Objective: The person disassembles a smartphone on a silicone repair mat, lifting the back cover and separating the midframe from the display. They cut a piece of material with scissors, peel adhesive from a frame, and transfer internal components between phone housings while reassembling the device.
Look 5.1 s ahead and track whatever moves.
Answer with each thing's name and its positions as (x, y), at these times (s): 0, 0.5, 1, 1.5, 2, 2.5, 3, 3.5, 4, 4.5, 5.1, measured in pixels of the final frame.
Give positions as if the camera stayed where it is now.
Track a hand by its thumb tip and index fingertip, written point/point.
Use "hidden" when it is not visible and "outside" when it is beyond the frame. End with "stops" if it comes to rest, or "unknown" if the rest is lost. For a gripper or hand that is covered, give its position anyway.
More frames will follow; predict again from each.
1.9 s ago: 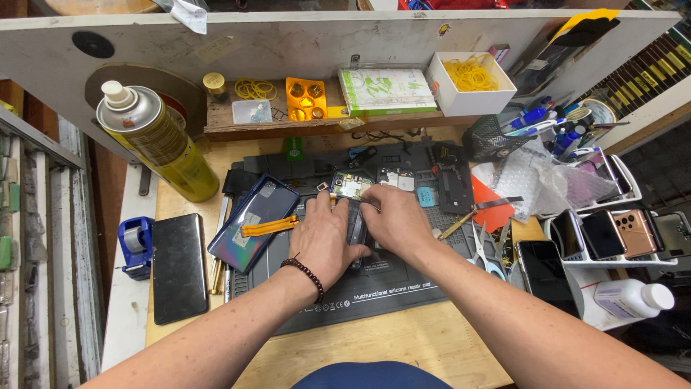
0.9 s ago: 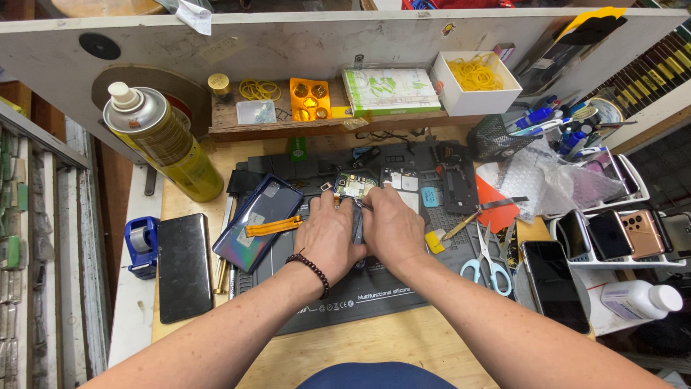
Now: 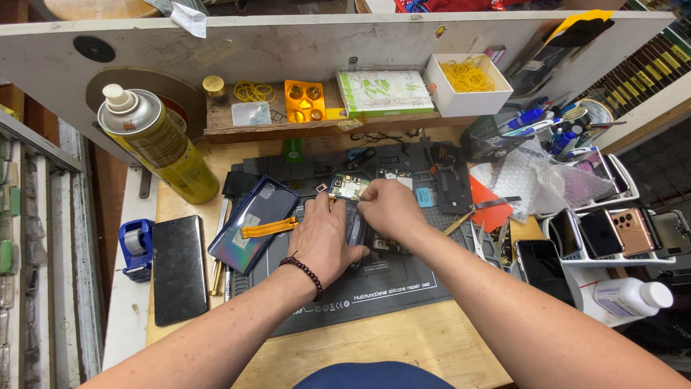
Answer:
opened blue smartphone with exposed circuit board: (350, 207) (350, 206) (350, 207) (350, 206) (350, 208) (350, 207) (350, 208) (350, 201) (342, 189) (360, 200) (338, 207)
left hand: (367, 254)/(343, 212) (360, 254)/(345, 210) (359, 255)/(345, 207) (357, 256)/(344, 205) (356, 256)/(345, 205) (353, 254)/(344, 211) (360, 248)/(343, 213) (360, 233)/(332, 178) (361, 214)/(319, 142) (373, 211)/(364, 173) (354, 210)/(346, 195)
right hand: (361, 205)/(365, 201) (361, 210)/(364, 204) (361, 209)/(365, 201) (361, 210)/(364, 206) (361, 211)/(364, 206) (359, 211)/(365, 204) (361, 209)/(364, 202) (384, 179)/(389, 186) (367, 183)/(366, 174) (373, 176)/(367, 163) (438, 187)/(436, 192)

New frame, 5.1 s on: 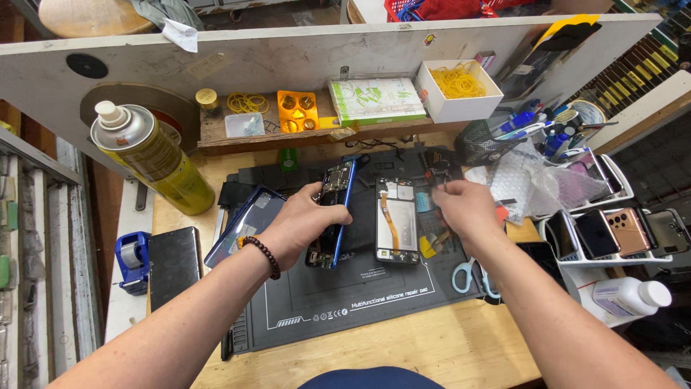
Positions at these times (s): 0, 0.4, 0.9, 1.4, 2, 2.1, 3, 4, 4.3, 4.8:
opened blue smartphone with exposed circuit board: (333, 214) (341, 220) (337, 233) (334, 229) (332, 229) (333, 230) (332, 231) (327, 225) (330, 225) (333, 229)
left hand: (348, 217)/(340, 202) (358, 222)/(344, 206) (359, 233)/(349, 225) (354, 229)/(341, 220) (352, 230)/(345, 222) (352, 230)/(345, 222) (352, 230)/(344, 223) (333, 220)/(330, 217) (340, 221)/(333, 216) (354, 229)/(353, 218)
right hand: (432, 191)/(431, 196) (438, 255)/(446, 250) (437, 188)/(440, 186) (391, 152)/(402, 142) (391, 173)/(387, 178) (375, 180)/(377, 187) (396, 182)/(393, 181) (350, 180)/(355, 180) (352, 183)/(356, 182) (355, 191)/(364, 194)

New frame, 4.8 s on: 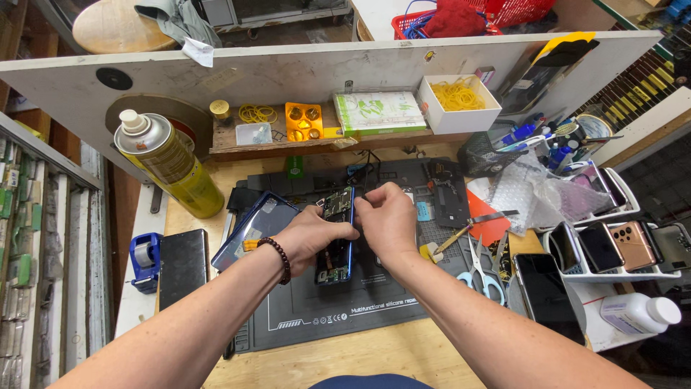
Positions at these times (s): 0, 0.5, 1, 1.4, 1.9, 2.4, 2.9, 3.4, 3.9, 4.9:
opened blue smartphone with exposed circuit board: (336, 234) (340, 237) (340, 238) (340, 238) (334, 235) (333, 233) (322, 216) (325, 212) stops
thin black cable with connector: (371, 163) (372, 165) (371, 164) (371, 163) (371, 164) (370, 163) (381, 163) (404, 163) (403, 168) (398, 172)
left hand: (356, 235)/(356, 225) (365, 241)/(351, 220) (365, 244)/(334, 210) (362, 242)/(330, 210) (355, 233)/(358, 219) (355, 230)/(351, 218) (325, 208)/(334, 213) (309, 189)/(357, 190) (311, 176)/(356, 190) (308, 188)/(350, 211)
right hand: (358, 199)/(367, 203) (365, 203)/(373, 203) (364, 206)/(372, 208) (365, 205)/(372, 205) (358, 198)/(368, 200) (356, 196)/(367, 196) (387, 183)/(397, 181) (445, 185)/(450, 179) (441, 196)/(440, 195) (436, 207)/(437, 205)

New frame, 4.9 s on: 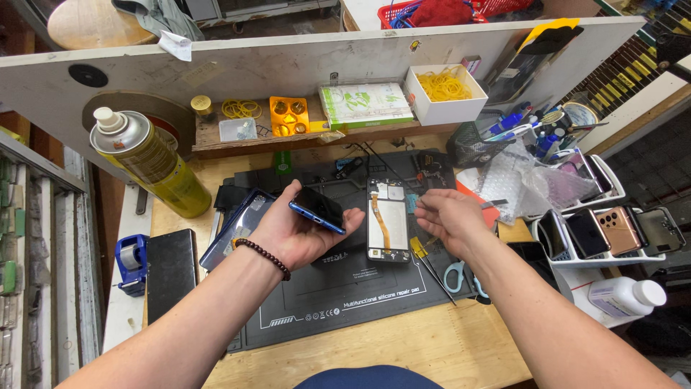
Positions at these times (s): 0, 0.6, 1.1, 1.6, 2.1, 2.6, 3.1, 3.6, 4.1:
opened blue smartphone with exposed circuit board: (317, 210) (316, 219) (315, 218) (322, 217) (333, 218) (333, 228) stops
thin black cable with connector: (385, 164) (385, 166) (385, 166) (383, 166) (362, 156) stops
left hand: (296, 182)/(339, 204) (300, 179)/(341, 209) (306, 175)/(331, 210) (326, 191)/(324, 206) (337, 194)/(338, 206) (358, 208)/(339, 226) (364, 217)/(319, 208) (364, 218)/(318, 209) (359, 212)/(331, 212)
right hand: (426, 197)/(427, 195) (425, 205)/(424, 203) (423, 207)/(421, 205) (424, 206)/(417, 194) (374, 185)/(369, 166) (359, 188)/(362, 182) (367, 193)/(370, 187) (367, 198)/(365, 195) (363, 196)/(362, 194)

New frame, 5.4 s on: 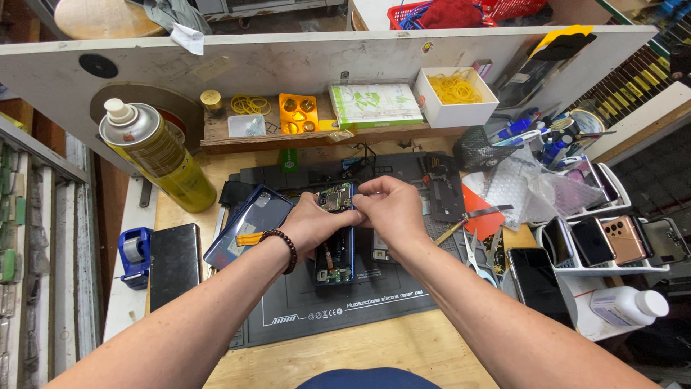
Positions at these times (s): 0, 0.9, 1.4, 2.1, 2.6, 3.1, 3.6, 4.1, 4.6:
left hand: (364, 218)/(349, 220) (365, 218)/(321, 211) (364, 215)/(350, 218) (361, 213)/(346, 222) (362, 215)/(349, 222) (360, 218)/(348, 220) (361, 218)/(352, 219) (366, 220)/(337, 211) (364, 212)/(333, 214)

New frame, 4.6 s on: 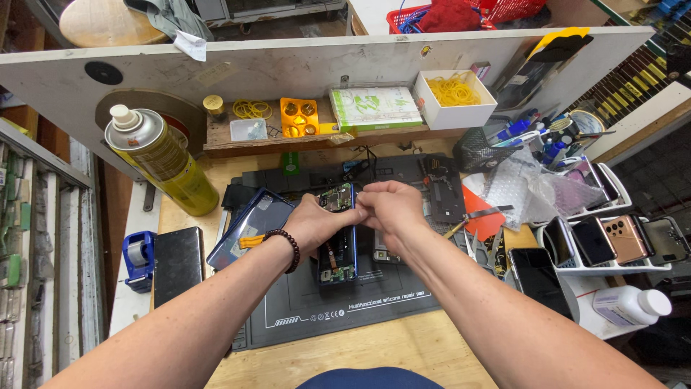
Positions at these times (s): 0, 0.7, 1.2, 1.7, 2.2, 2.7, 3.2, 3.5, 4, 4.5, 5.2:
left hand: (365, 212)/(334, 215) (365, 217)/(328, 212) (369, 221)/(318, 209) (363, 217)/(327, 210) (352, 213)/(340, 213) (356, 214)/(349, 217) (362, 216)/(354, 216) (349, 196)/(347, 203) (352, 204)/(349, 203) (346, 202)/(346, 202) (351, 205)/(350, 204)
right hand: (361, 194)/(365, 189) (361, 202)/(364, 194) (361, 200)/(362, 196) (373, 185)/(376, 180) (360, 191)/(359, 181) (358, 193)/(360, 184) (361, 196)/(365, 187) (369, 201)/(373, 192) (366, 206)/(371, 196) (361, 202)/(359, 194) (362, 198)/(366, 206)

